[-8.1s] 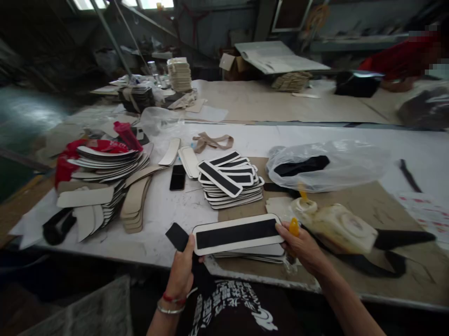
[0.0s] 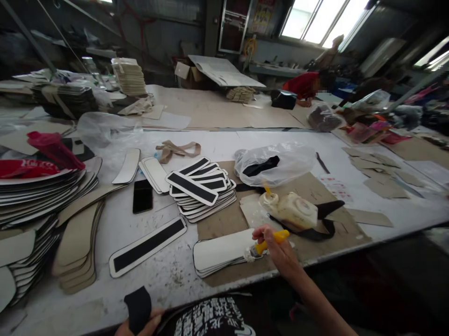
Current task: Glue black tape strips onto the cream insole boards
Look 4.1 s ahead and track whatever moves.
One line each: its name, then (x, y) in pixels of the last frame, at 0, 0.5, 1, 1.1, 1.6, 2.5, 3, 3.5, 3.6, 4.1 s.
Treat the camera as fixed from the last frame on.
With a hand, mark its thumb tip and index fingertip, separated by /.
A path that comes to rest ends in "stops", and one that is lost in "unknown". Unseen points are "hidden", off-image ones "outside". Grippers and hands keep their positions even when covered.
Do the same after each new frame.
yellow-handled glue brush: (267, 245) (282, 230) (295, 208) (289, 203) (271, 191) (285, 195) (245, 243) (228, 256) (236, 253) (268, 243)
right hand: (265, 230)/(254, 238) (282, 219)/(274, 228) (289, 204)/(289, 205) (285, 200)/(286, 201) (269, 191)/(269, 194) (285, 191)/(281, 195) (244, 237)/(243, 238) (226, 252)/(226, 253) (233, 251)/(232, 252) (265, 242)/(263, 240)

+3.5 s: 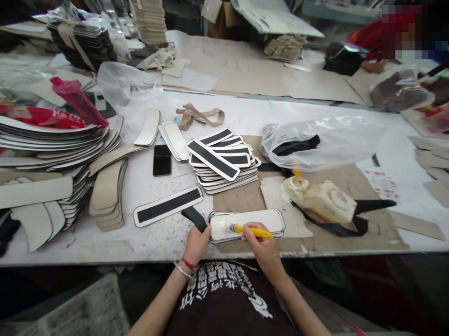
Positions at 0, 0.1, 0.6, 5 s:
yellow-handled glue brush: (248, 231) (257, 230) (296, 228) (356, 239)
right hand: (247, 227)/(246, 228) (254, 227)/(252, 228) (293, 226)/(290, 224) (348, 216)/(322, 218)

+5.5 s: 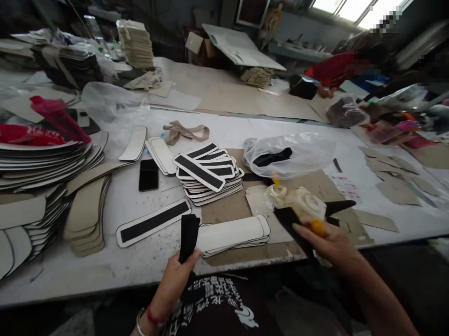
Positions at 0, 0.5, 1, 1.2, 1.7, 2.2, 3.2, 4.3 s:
yellow-handled glue brush: (252, 234) (217, 233) (214, 231) (214, 230) (209, 231) (263, 224) (259, 220) (258, 220)
bunch of black tape strips: (188, 238) (184, 230) (184, 230) (189, 225) (191, 225) (194, 222) stops
black tape strip: (249, 236) (226, 245) (225, 245) (225, 245) (222, 248) (227, 234) stops
left hand: (201, 250)/(201, 254) (195, 239)/(196, 240) (200, 235)/(199, 241) (200, 233)/(199, 235) (202, 231)/(201, 233) (205, 229)/(201, 234) stops

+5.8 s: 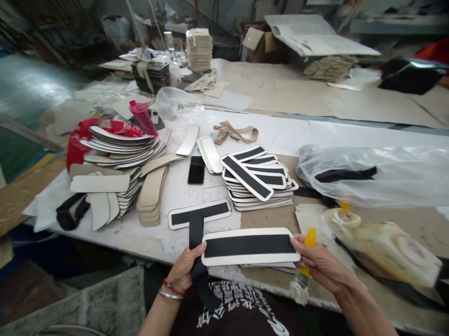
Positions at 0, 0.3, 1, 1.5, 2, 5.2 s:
yellow-handled glue brush: (305, 263) (286, 248) (306, 253) (284, 256) (332, 266) hidden
cream insole board: (250, 246) (213, 223) (197, 217) stops
bunch of black tape strips: (196, 233) (163, 232) (213, 229) (237, 232) (239, 233) hidden
black tape strip: (250, 245) (212, 222) (196, 217) stops
left hand: (207, 243)/(211, 240) (177, 230)/(180, 230) (229, 240)/(223, 244) (247, 246)/(236, 237) (247, 245)/(237, 239) unknown
right hand: (290, 237)/(293, 246) (266, 226)/(268, 232) (327, 239)/(300, 239) (279, 248)/(278, 252) (322, 259)/(320, 261) unknown

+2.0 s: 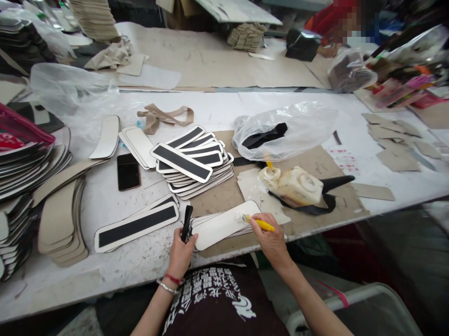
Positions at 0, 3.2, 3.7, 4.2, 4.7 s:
yellow-handled glue brush: (259, 222) hidden hidden (264, 235) (240, 237)

